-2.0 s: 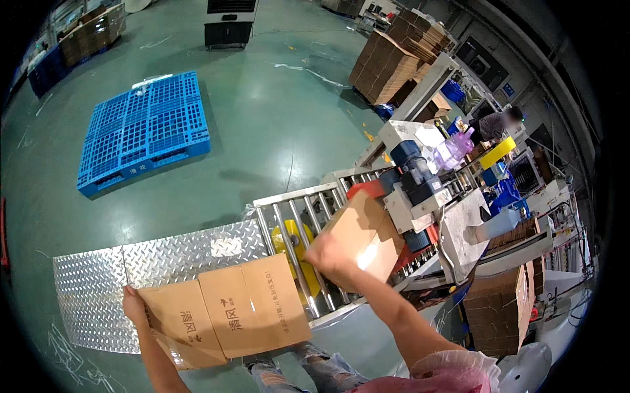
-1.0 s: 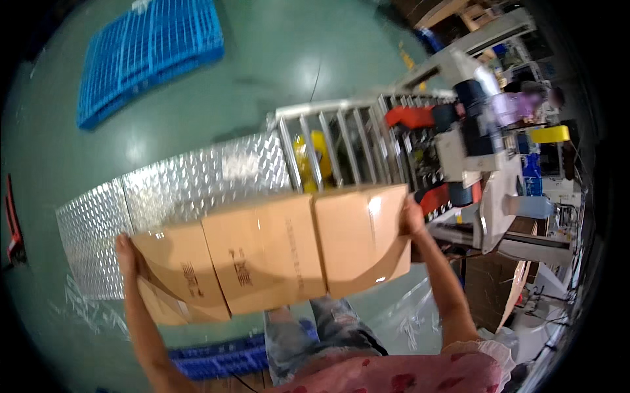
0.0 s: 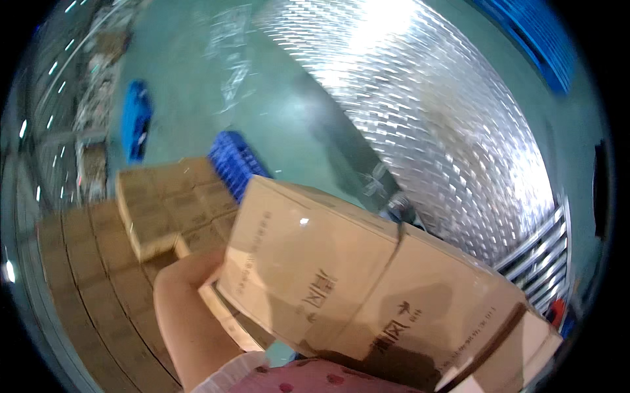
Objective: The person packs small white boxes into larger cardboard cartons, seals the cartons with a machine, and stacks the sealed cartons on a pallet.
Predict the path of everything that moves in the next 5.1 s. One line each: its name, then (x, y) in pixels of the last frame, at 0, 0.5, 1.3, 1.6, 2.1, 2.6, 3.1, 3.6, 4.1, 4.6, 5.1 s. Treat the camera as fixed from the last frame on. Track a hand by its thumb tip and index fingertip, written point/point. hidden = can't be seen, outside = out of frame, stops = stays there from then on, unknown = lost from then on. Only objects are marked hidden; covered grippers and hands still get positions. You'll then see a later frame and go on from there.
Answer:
sealed cardboard carton: (300, 265) (209, 388) (171, 381) (235, 353) (219, 347) (217, 352) (226, 372) (226, 372) hidden hidden hidden
sealed cardboard carton: (428, 314) (327, 345) (178, 347) (186, 322) (191, 306) (191, 306) (191, 306) (191, 306) hidden hidden hidden
sealed cardboard carton: (512, 359) (541, 347) (144, 287) (175, 258) (164, 253) (162, 254) (162, 254) hidden hidden hidden hidden
left hand: (217, 267)/(228, 261) (261, 384)/(269, 377) outside (299, 387)/(307, 382) (289, 358)/(293, 352) (287, 342)/(288, 335) (305, 330)/(299, 321) (391, 364)/(388, 359) (422, 351)/(425, 347) (439, 392)/(442, 388) outside

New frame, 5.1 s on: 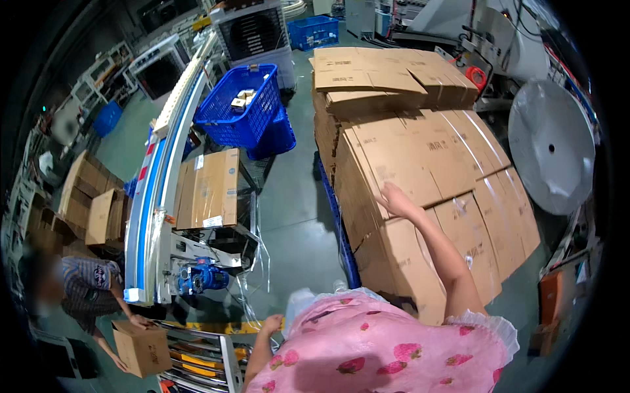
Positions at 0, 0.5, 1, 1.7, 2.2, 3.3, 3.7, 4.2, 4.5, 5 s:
folding cardboard carton: (369, 71) (379, 79) (375, 78) (382, 73) (267, 60) (193, 145) (230, 160) (217, 144) (213, 168) (216, 142)
left hand: (286, 316)/(286, 319) (251, 263)/(248, 263) (240, 176)/(244, 176) (240, 162)/(244, 161) (215, 100)/(209, 97) (199, 156)/(197, 155) (241, 145)/(240, 149) (229, 140)/(222, 143) (203, 181)/(192, 193) (215, 174)/(209, 187)
right hand: (383, 199)/(391, 199) (331, 93)/(339, 97) (334, 98)/(334, 96) (356, 83)/(355, 82) (205, 91)/(201, 85) (196, 125)/(194, 128) (237, 142)/(237, 143) (207, 130)/(209, 132) (218, 137)/(223, 138) (219, 134)/(217, 137)

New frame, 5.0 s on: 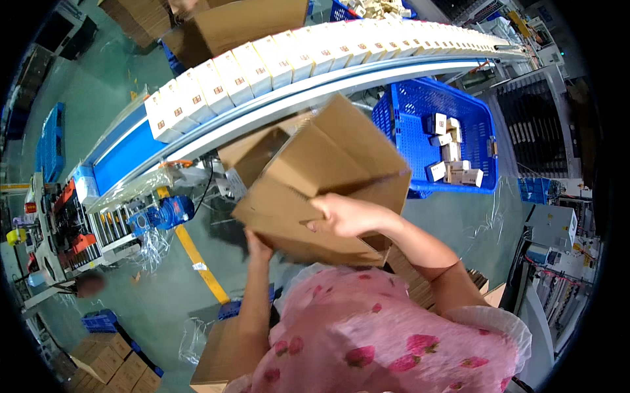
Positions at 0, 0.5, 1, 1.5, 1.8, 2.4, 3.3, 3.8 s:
folding cardboard carton: (323, 185) (305, 161) (300, 183) (305, 166) (305, 166) (305, 166) (312, 180) (310, 171)
row of small white boxes: hidden hidden hidden (239, 85) (237, 89) (303, 59) (313, 179) (313, 179)
left hand: (262, 207)/(245, 193) (276, 178)/(253, 168) (247, 206)/(248, 209) (211, 113)/(207, 103) (199, 107)/(180, 100) (258, 97)/(251, 87) (276, 196)/(274, 189) (216, 146)/(220, 140)
right hand: (319, 225)/(315, 218) (342, 185)/(351, 165) (337, 166)/(340, 162) (284, 77)/(286, 75) (253, 73)/(269, 68) (356, 22)/(348, 36) (363, 162)/(358, 165) (372, 157)/(376, 159)

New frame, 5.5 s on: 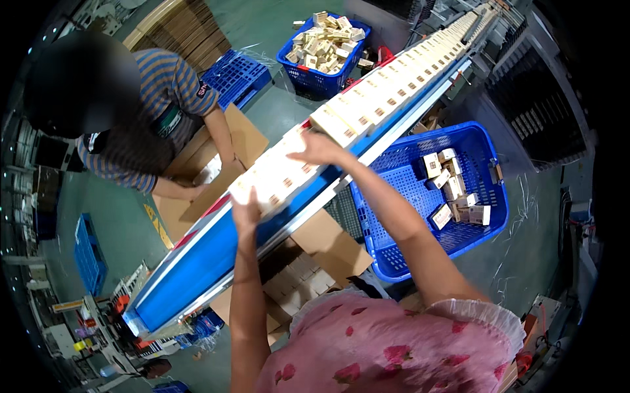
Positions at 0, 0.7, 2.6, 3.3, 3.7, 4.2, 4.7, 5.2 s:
row of small white boxes: (276, 172) (323, 134) (296, 270) (293, 271) (304, 274) (288, 262) stops
row of small white boxes: hidden hidden (321, 148) (321, 148) (321, 148) (321, 148) (341, 136) (353, 103)
left hand: (241, 201)/(234, 191) (289, 174)/(284, 167) (290, 277)/(281, 263) (296, 293)/(292, 287) (285, 261)/(283, 256) (297, 277)/(299, 274) (310, 181)/(297, 168) (291, 150)/(284, 142)
right hand: (277, 158)/(291, 143) (365, 91)/(356, 95) (308, 261)/(313, 253) (307, 271)/(314, 260) (300, 260)/(300, 252) (368, 185)/(365, 180) (356, 99)/(361, 104) (358, 96)/(364, 91)

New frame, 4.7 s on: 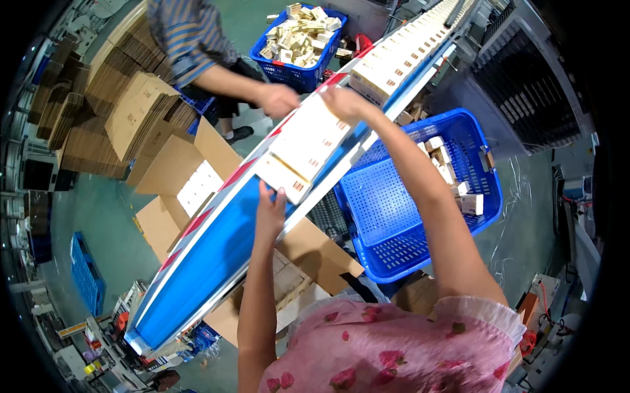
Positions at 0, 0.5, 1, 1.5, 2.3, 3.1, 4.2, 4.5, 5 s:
folding cardboard carton: (285, 280) (285, 280) (285, 280) (285, 280) (285, 280) (285, 280) (290, 284) (277, 295) (290, 287)
row of small white boxes: (305, 145) (313, 108) (378, 64) (253, 187) (266, 307) (255, 309) hidden hidden hidden
left hand: (283, 190)/(269, 178) (256, 164)/(249, 155) (326, 110)/(321, 105) (223, 221)/(223, 210) (267, 294)/(275, 295) (264, 291)/(251, 280) (297, 295)/(280, 283) (237, 315)/(223, 310) (282, 260)/(268, 247)
right hand: (323, 95)/(330, 99) (322, 93)/(330, 85) (385, 34)/(379, 48) (291, 121)/(286, 119) (305, 246)/(312, 248) (289, 269)/(297, 263) (340, 242)/(352, 235) (311, 296)/(309, 293) (325, 303)/(330, 308)

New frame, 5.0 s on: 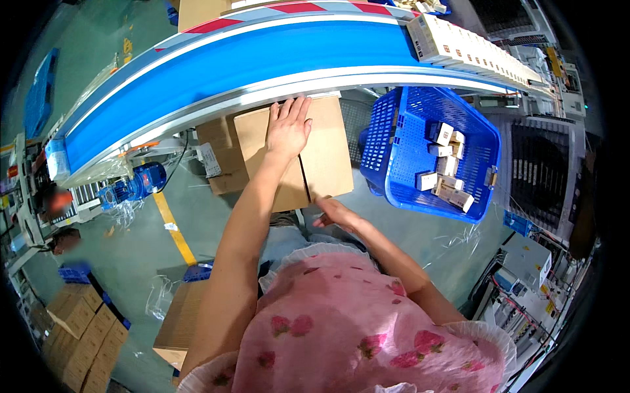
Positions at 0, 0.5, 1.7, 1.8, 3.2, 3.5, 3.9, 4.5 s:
folding cardboard carton: (297, 155) (275, 185) (119, 227) (97, 204) (46, 170) (44, 175) (44, 175) hidden
left hand: (310, 120)/(307, 98) (239, 197)/(222, 196) (89, 221)/(94, 222) (67, 195)/(71, 198) (48, 156)/(48, 153) (70, 223)/(68, 218) (89, 221)/(93, 219) (154, 201)/(156, 202)
right hand: (317, 197)/(313, 207) (310, 168)/(314, 166) (148, 205)/(143, 207) (128, 187)/(127, 189) (61, 157)/(64, 159) (62, 176)/(68, 176) (161, 252)/(166, 253) (290, 353)/(289, 352)

